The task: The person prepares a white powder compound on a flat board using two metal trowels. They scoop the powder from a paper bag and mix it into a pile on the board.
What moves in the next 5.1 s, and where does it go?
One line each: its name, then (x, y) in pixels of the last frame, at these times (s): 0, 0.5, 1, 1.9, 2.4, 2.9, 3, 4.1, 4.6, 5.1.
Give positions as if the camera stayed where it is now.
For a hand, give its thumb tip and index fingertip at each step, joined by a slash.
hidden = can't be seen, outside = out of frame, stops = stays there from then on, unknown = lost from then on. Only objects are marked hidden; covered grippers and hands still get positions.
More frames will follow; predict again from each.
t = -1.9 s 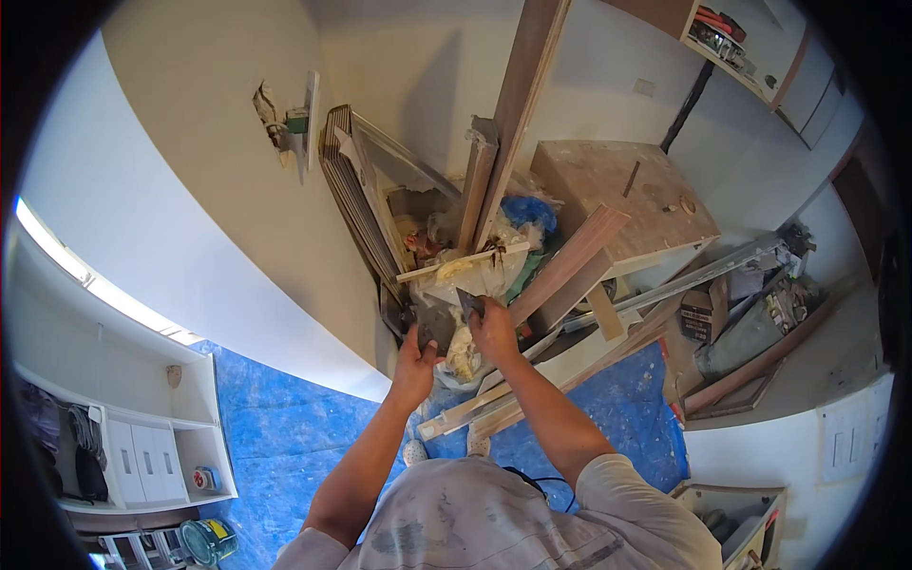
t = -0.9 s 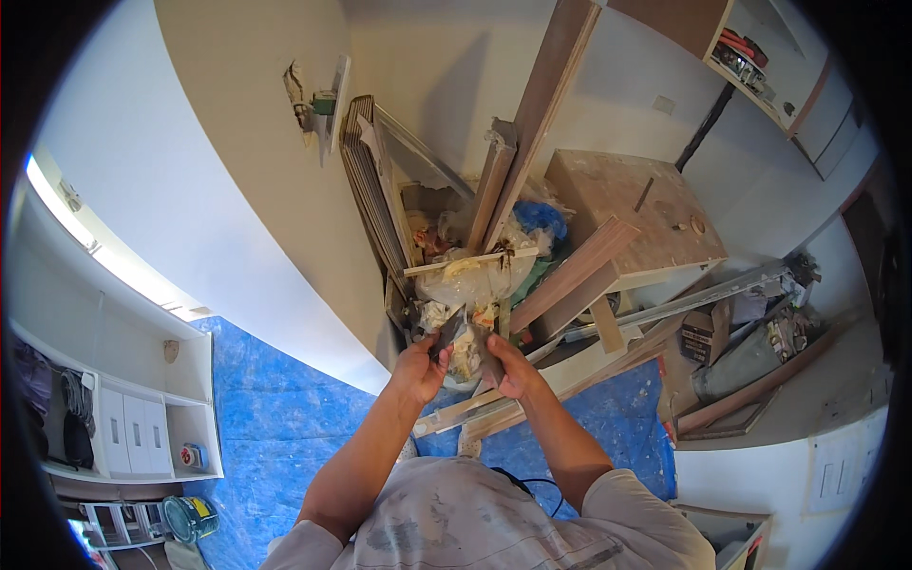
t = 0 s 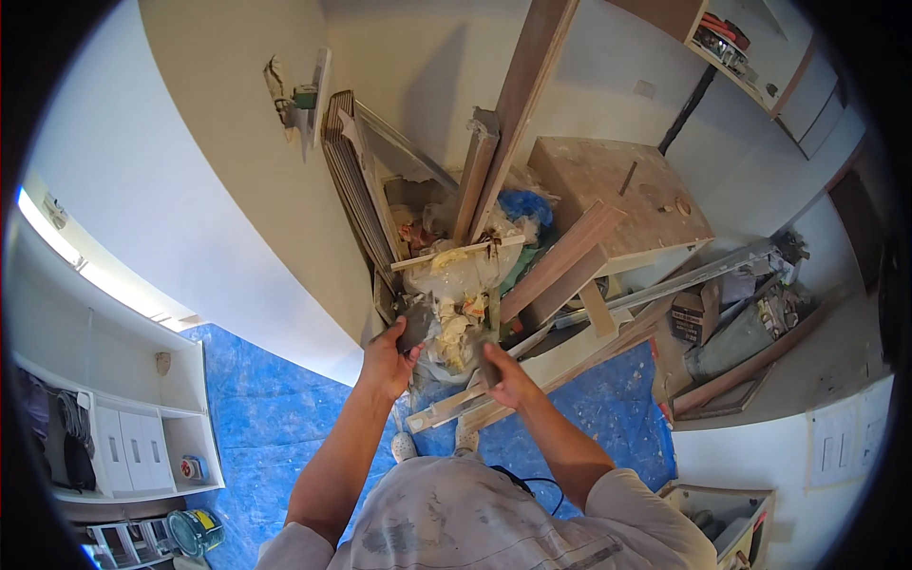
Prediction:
metal scraper blade: (415, 325) (415, 318) (437, 347) (419, 326) (430, 326) (462, 349) (462, 354) (284, 514) outside outside
metal scraper blade: (483, 358) (444, 348) (462, 306) (517, 288) (498, 360) (483, 315) (492, 306) (358, 472) outside outside
left hand: (398, 317)/(407, 318) (408, 311)/(402, 307) (426, 335)/(420, 330) (410, 326)/(420, 331) (422, 325)/(427, 329) (463, 347)/(450, 338) (458, 359)/(448, 352) (285, 525)/(282, 513) outside outside
right hand: (492, 343)/(477, 342) (463, 370)/(449, 350) (473, 314)/(467, 302) (534, 280)/(524, 273) (503, 340)/(491, 336) (489, 324)/(488, 309) (503, 307)/(501, 296) (373, 475)/(369, 467) outside outside

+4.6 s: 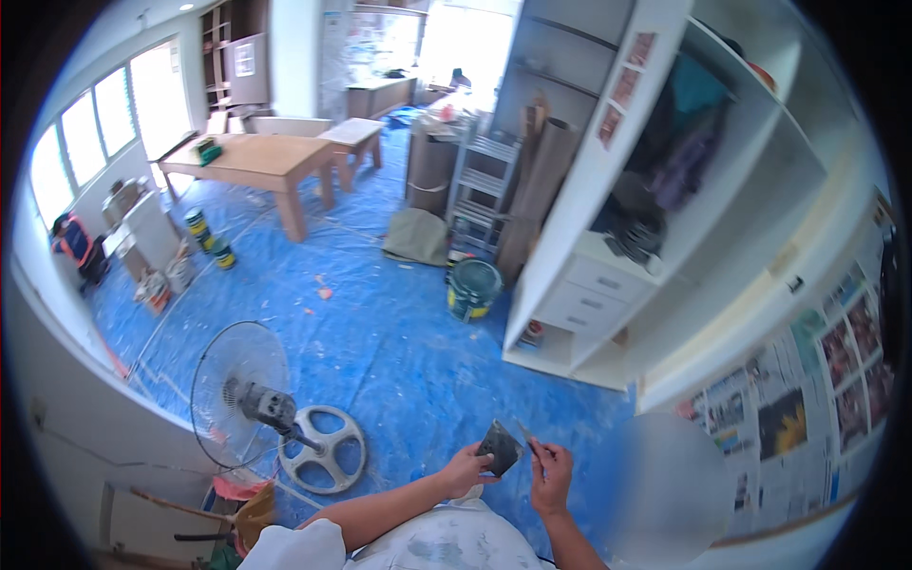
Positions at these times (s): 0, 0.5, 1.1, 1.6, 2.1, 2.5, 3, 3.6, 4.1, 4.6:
metal scraper blade: (499, 447) (442, 320) (354, 253) (246, 213) (225, 370) (157, 345) (102, 318) (85, 313) (74, 310) (79, 267)
metal scraper blade: (529, 442) (454, 316) hidden hidden hidden hidden hidden (123, 256) (114, 259) (117, 252)
left hand: (496, 457)/(501, 447) (445, 323)/(453, 323) (351, 257)/(348, 255) (246, 222)/(243, 223) (233, 377)/(228, 383) (218, 358)/(216, 365) (106, 325)/(104, 330) (105, 345)/(108, 350) (73, 318)/(74, 319) (76, 274)/(76, 274)
right hand: (536, 459)/(536, 442) (462, 333)/(454, 318) (365, 244)/(359, 246) (405, 255)/(412, 255) (285, 221)/(291, 216) (179, 233)/(183, 231) (203, 240)/(206, 240) (125, 259)/(124, 262) (119, 256)/(119, 258) (124, 254)/(127, 255)

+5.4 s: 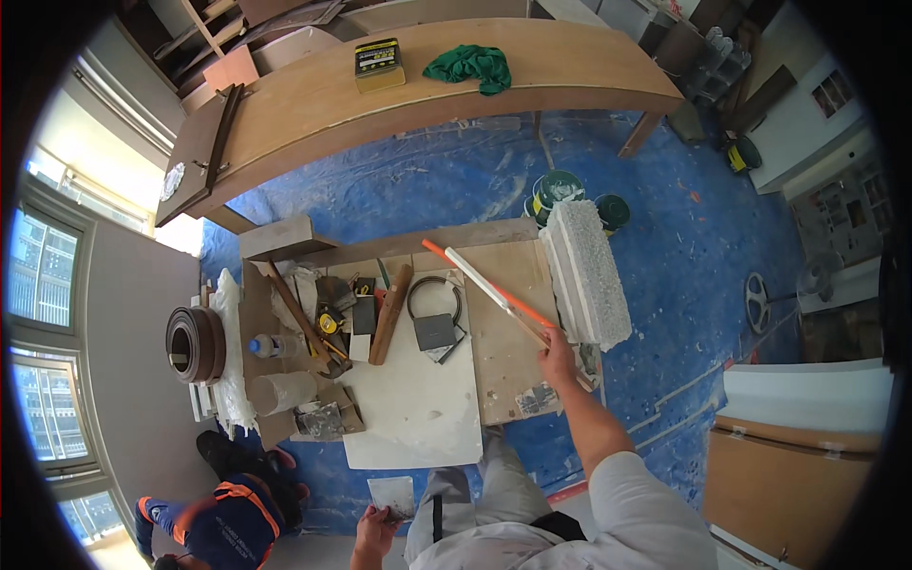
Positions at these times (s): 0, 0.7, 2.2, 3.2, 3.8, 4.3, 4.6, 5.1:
metal scraper blade: (392, 496) (480, 396) (487, 382) stops
orange pipe: (492, 289) (536, 295) (526, 306) stops
white-painted wooden stick: (502, 302) (541, 293) (505, 313) stops
small coil of brown edge banding: (435, 301) (435, 301) (483, 311) (436, 372) (180, 344) stops
gray sanding block: (435, 332) (435, 332) (460, 350) (159, 379) (151, 387) (170, 356) stops
left hand: (386, 511)/(383, 503) (472, 407)/(469, 402) (458, 362)/(435, 348) (160, 388)/(159, 387) (154, 404)/(150, 396) (169, 370)/(149, 373) (248, 391)/(229, 377) (366, 385)/(349, 370)
right hand: (540, 351)/(543, 333) (535, 359)/(547, 345) (494, 332)/(508, 331) (459, 384)/(471, 371) (193, 339)/(198, 324) (374, 378)/(379, 368) (411, 361)/(424, 353) (371, 352)/(395, 345)

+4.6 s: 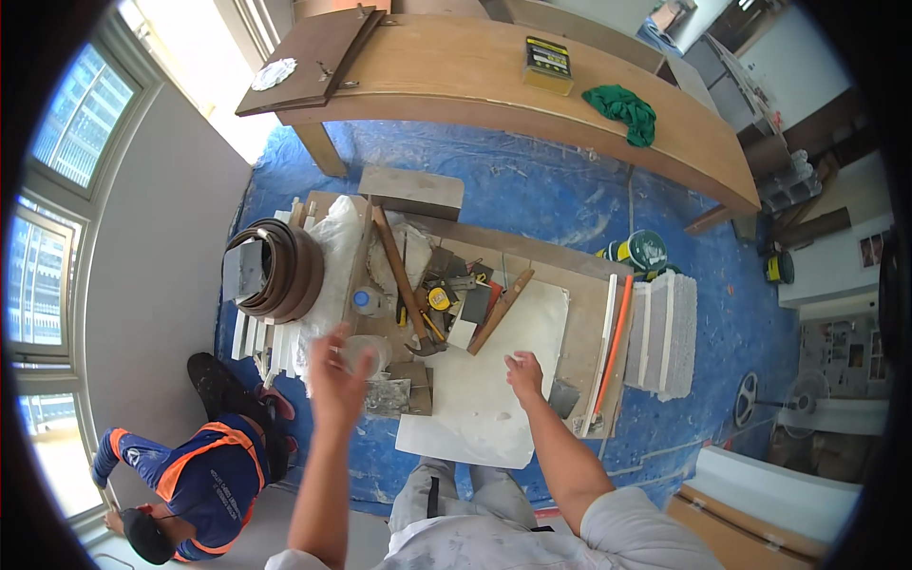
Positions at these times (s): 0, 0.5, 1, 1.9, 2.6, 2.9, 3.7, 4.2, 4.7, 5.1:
white flat board: (482, 385) (482, 385) (482, 385) (482, 385) (482, 385) (482, 385) (503, 373) (511, 367) (546, 375) (543, 375)
wooden hand plane: (500, 311) (502, 305) (508, 311) (439, 297) (409, 276) stops
wooden-handled hammer: (403, 285) (403, 285) (399, 277) (386, 274) (389, 264) stops
left hand: (368, 354)/(344, 330) (461, 371)/(445, 350) (434, 338)/(407, 326) (415, 344)/(393, 320) (431, 450)/(422, 421) (416, 429)/(400, 412) (416, 450)/(407, 441) (425, 441)/(430, 446) (456, 437)/(457, 442) (451, 442)/(446, 439)
right hand: (503, 359)/(514, 353) (469, 338)/(489, 337) (483, 348)/(492, 339) (463, 340)/(454, 317) (431, 325)/(436, 314) (494, 348)/(500, 343) (546, 438)/(544, 441) (547, 452)/(544, 455) (573, 462)/(571, 465) (585, 456)/(583, 455)

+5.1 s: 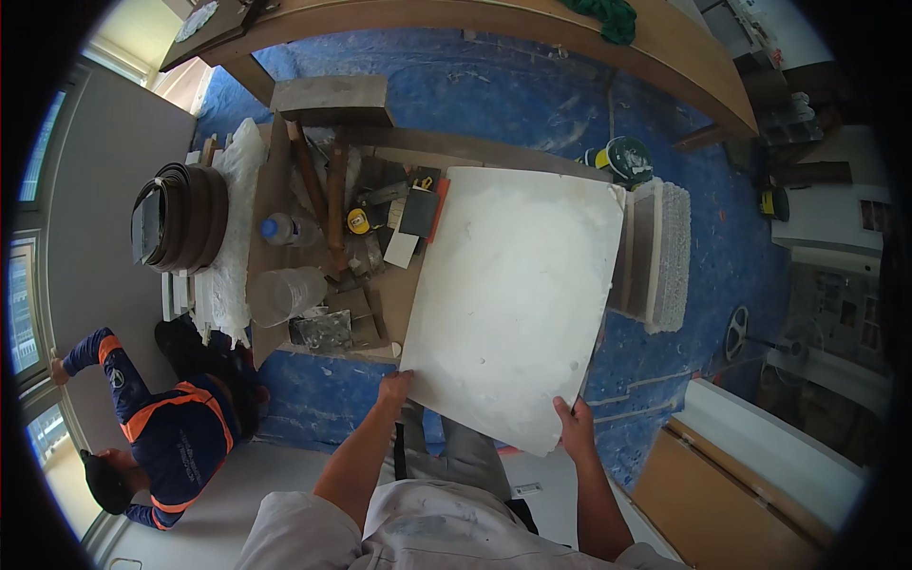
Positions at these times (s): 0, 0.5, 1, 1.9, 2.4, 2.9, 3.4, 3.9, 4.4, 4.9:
metal scraper blade: (543, 334) (543, 334) (543, 334) (543, 334) (543, 334) (543, 334) (543, 334) (543, 334) (543, 334) (541, 384)
white flat board: (513, 299) (513, 297) (510, 302) (511, 303) (515, 283) (518, 287) (538, 309) (532, 292) (527, 295) (542, 319)
white-painted wooden stick: (577, 265) (577, 265) (577, 265) (612, 270) (613, 271) (607, 268) stops
left hand: (413, 377)/(410, 373) (408, 373)/(402, 373) (390, 360)/(394, 372) (391, 364)/(390, 376) (418, 355)/(417, 366) (435, 362)/(434, 373) (424, 365)/(424, 379) (430, 327)/(434, 337) (425, 319)/(439, 332) (435, 351)/(441, 363)
right hand: (558, 400)/(557, 397) (551, 371)/(555, 368) (574, 356)/(583, 345) (588, 341)/(602, 328) (591, 339)/(608, 329) (586, 338)/(606, 328) (613, 379)/(612, 370) (511, 378)/(517, 376) (508, 330)/(544, 343) (498, 346)/(517, 343)

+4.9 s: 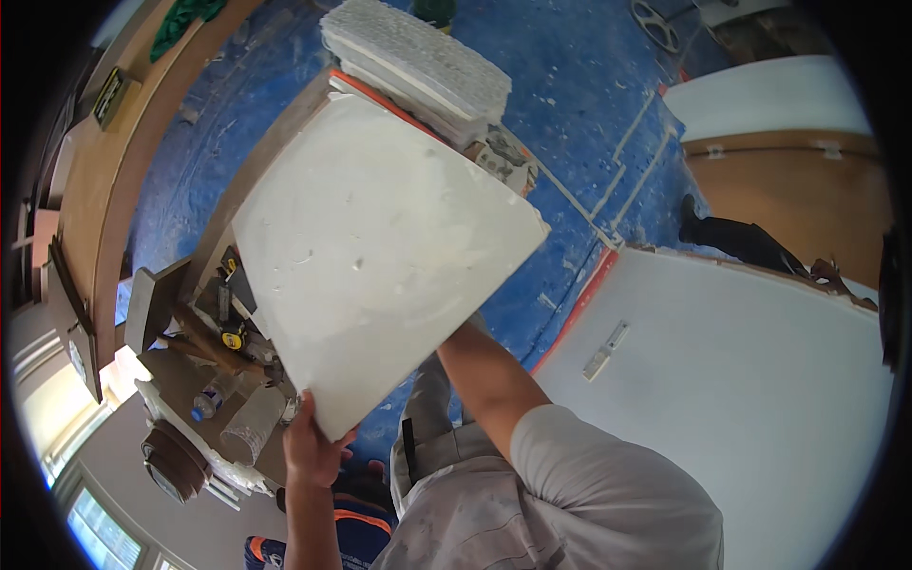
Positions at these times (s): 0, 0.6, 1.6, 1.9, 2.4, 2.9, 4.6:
metal scraper blade: (510, 258) (554, 297) (412, 313) (446, 298) (391, 279) (388, 303) (481, 275)
metal scraper blade: hidden hidden (405, 319) (385, 342) (395, 338) stops
white flat board: (373, 249) (367, 235) (356, 235) stops
left hand: (302, 395)/(328, 389) (376, 357)/(386, 356) (408, 335)/(412, 337) (389, 352)/(391, 361) (398, 348)/(395, 369) stops
right hand: (409, 287)/(424, 264) (559, 309)/(565, 303) (435, 316)/(433, 314) (452, 302)/(453, 300) (394, 281)/(400, 286) (384, 306)/(389, 306) (466, 270)/(472, 266)

